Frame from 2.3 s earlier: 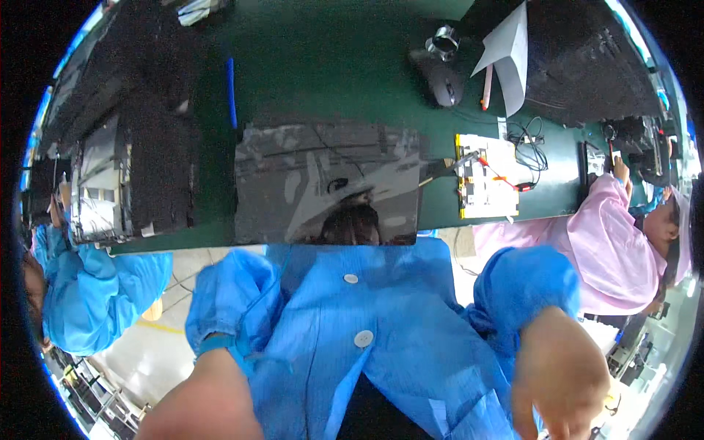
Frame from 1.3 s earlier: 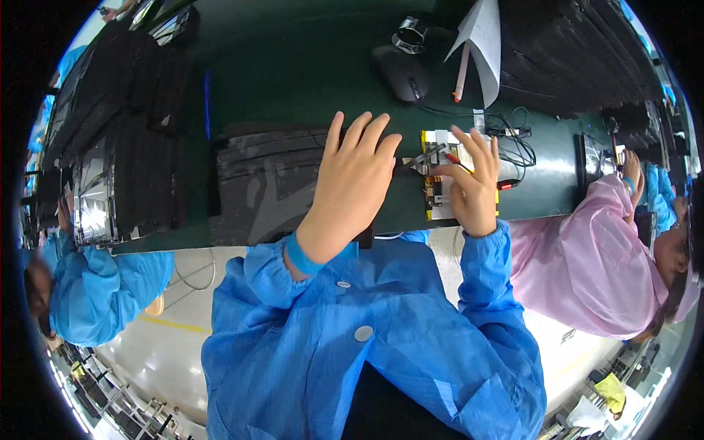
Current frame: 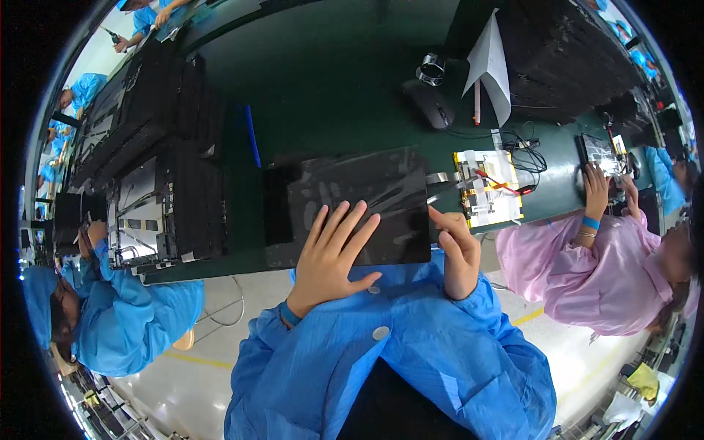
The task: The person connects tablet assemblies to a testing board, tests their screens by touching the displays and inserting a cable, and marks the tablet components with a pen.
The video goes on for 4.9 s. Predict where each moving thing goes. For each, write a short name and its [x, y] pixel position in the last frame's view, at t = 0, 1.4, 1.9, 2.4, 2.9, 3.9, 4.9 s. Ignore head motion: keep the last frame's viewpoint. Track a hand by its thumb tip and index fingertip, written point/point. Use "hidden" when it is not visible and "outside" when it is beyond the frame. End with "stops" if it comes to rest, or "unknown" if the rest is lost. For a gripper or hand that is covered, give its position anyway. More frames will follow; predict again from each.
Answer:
black tablet screen assembly: [357, 209] [354, 204] [357, 200] [357, 200] [360, 202] [349, 201] [270, 92]
blue pen: [252, 134] [248, 126] [398, 224] [480, 280] [453, 267] [460, 282] [347, 105]
blue pen cap: [257, 158] hidden [399, 262] [373, 285] [251, 211] [263, 207] [229, 125]
left hand: [377, 265]/[379, 220] [262, 140]/[248, 145] [391, 269]/[386, 248] [368, 296]/[355, 278] [251, 219]/[254, 202] [266, 214]/[267, 196] [263, 121]/[235, 124]
right hand: [439, 237]/[431, 213] [399, 206]/[408, 162] [397, 231]/[397, 213] [459, 278]/[445, 258] [428, 237]/[439, 240] [451, 239]/[448, 239] [356, 111]/[377, 79]

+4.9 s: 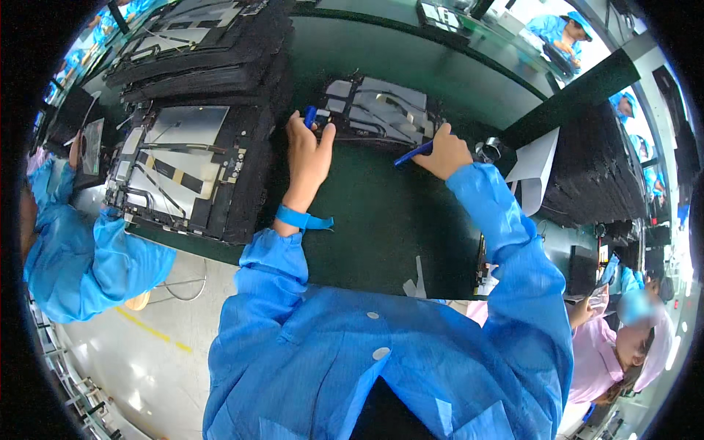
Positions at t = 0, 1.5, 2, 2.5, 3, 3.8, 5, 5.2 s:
black tablet screen assembly: [380, 112] [433, 6] stops
black tablet screen assembly: [179, 165] [179, 165] [179, 165] [179, 165] [179, 165] [179, 165] [227, 179] [352, 208]
blue pen: [418, 152] [486, 152] [462, 164] [443, 194] [337, 91] [300, 101] hidden hidden
blue pen cap: [310, 115] [358, 132] [389, 158] [393, 184] [325, 113] hidden hidden hidden
left hand: [333, 126]/[300, 113] [364, 142]/[355, 130] [394, 167]/[394, 156] [398, 187]/[397, 190] [338, 127]/[310, 105] [342, 131]/[323, 102] [123, 260]/[96, 223] [234, 324]/[189, 233]
right hand: [415, 157]/[444, 137] [479, 140]/[496, 134] [444, 145]/[433, 154] [416, 182]/[378, 152] [334, 99]/[336, 97] [303, 124]/[300, 110] [408, 121]/[399, 90] [502, 190]/[491, 161]

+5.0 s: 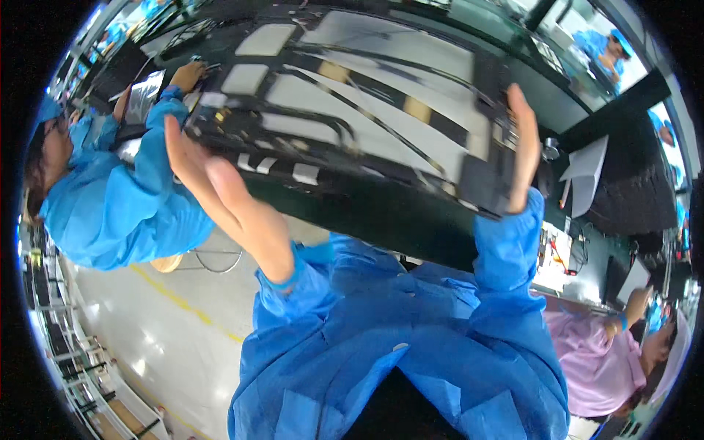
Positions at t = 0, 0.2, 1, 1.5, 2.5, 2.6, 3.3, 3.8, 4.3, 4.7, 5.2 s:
black tablet screen assembly: [357, 104] [460, 165] [477, 226] [483, 228] [477, 222] [473, 220] [461, 218] [475, 218] [465, 217] [470, 221] [497, 215]
left hand: [209, 156]/[169, 126] [350, 251]/[292, 156] [492, 234]/[504, 208] [545, 150]/[526, 122] [567, 192]/[571, 132] [515, 175]/[521, 121] [405, 168]/[405, 145] [396, 149]/[408, 136] [383, 138]/[397, 130] [388, 152]/[404, 151] [418, 130]/[440, 139]
right hand: [513, 98]/[498, 74] [572, 176]/[560, 152] [483, 251]/[493, 228] [483, 252]/[478, 230] [502, 231]/[506, 221] [512, 231]/[513, 225] [524, 236]/[520, 229] [536, 240]/[522, 234] [536, 237]/[521, 229] [549, 246]/[539, 237] [519, 310]/[530, 280]

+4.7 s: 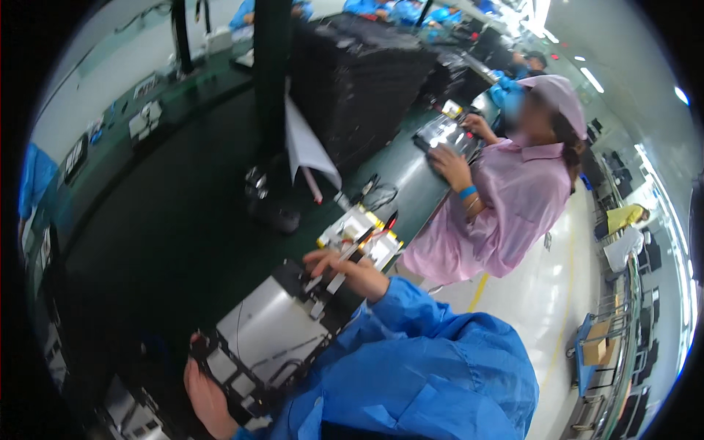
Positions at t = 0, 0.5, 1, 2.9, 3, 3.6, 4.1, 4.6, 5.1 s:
black tablet screen assembly: [269, 335] [265, 336] [248, 349] [283, 314] stops
left hand: [191, 361]/[196, 342] [175, 357]/[189, 335] outside/[171, 417] [330, 268]/[325, 273] [329, 269]/[325, 273] [328, 270]/[322, 276] [329, 269]/[323, 274] stops
right hand: [334, 265]/[320, 272] [365, 350]/[345, 322] [345, 321]/[328, 311] [364, 261]/[356, 241] [364, 262]/[355, 242] [363, 263]/[352, 247] [362, 265]/[352, 251] [360, 269]/[350, 257] [360, 271]/[345, 260]

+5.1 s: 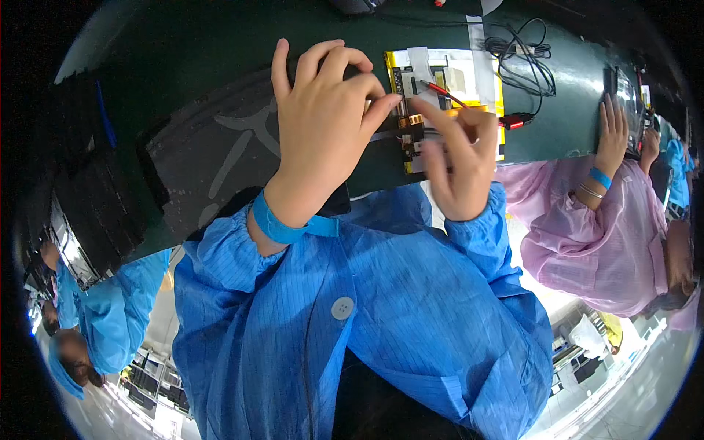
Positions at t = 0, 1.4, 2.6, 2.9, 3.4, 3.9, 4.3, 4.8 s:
left hand: [391, 98]/[370, 95] [407, 123]/[393, 113] [401, 124]/[395, 109] [400, 121]/[394, 107] [401, 120]/[388, 110] [394, 120]/[387, 115] [395, 125]/[397, 105] [347, 150]/[334, 94]
right hand: [425, 142]/[416, 112] [442, 125]/[442, 111] [431, 133]/[427, 119] [426, 135]/[422, 120] [436, 131]/[432, 119] [431, 137]/[422, 121] [423, 143]/[413, 123] [438, 144]/[420, 121]

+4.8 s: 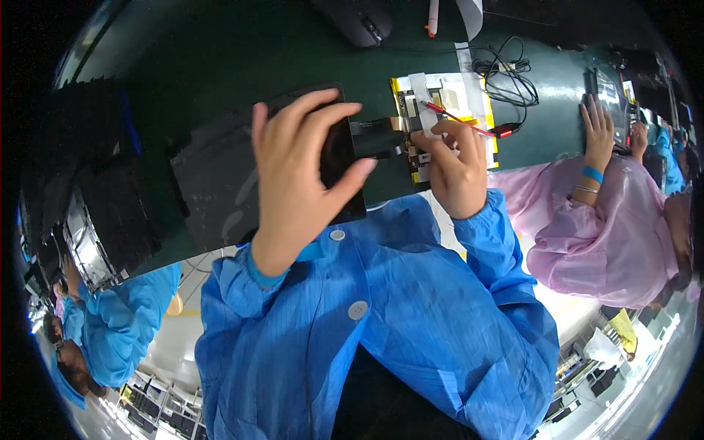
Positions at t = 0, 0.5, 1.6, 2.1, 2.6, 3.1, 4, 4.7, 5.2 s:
clear protective screen film: hidden hidden hidden hidden hidden hidden [261, 175] [257, 249] [221, 270]
left hand: [364, 159]/[354, 112] [177, 189]/[163, 168] [221, 205]/[212, 176] [177, 219]/[166, 197] [215, 229]/[175, 192] [176, 156]/[173, 137] [143, 180]/[169, 146] [146, 177]/[164, 136] [146, 167]/[162, 137]
right hand: [439, 157]/[422, 137] [463, 100]/[453, 85] [474, 101]/[472, 81] [492, 113]/[480, 97] [369, 276]/[360, 259] [348, 247]/[341, 235] [352, 208]/[347, 204] [289, 263]/[269, 251] [249, 319]/[216, 291]

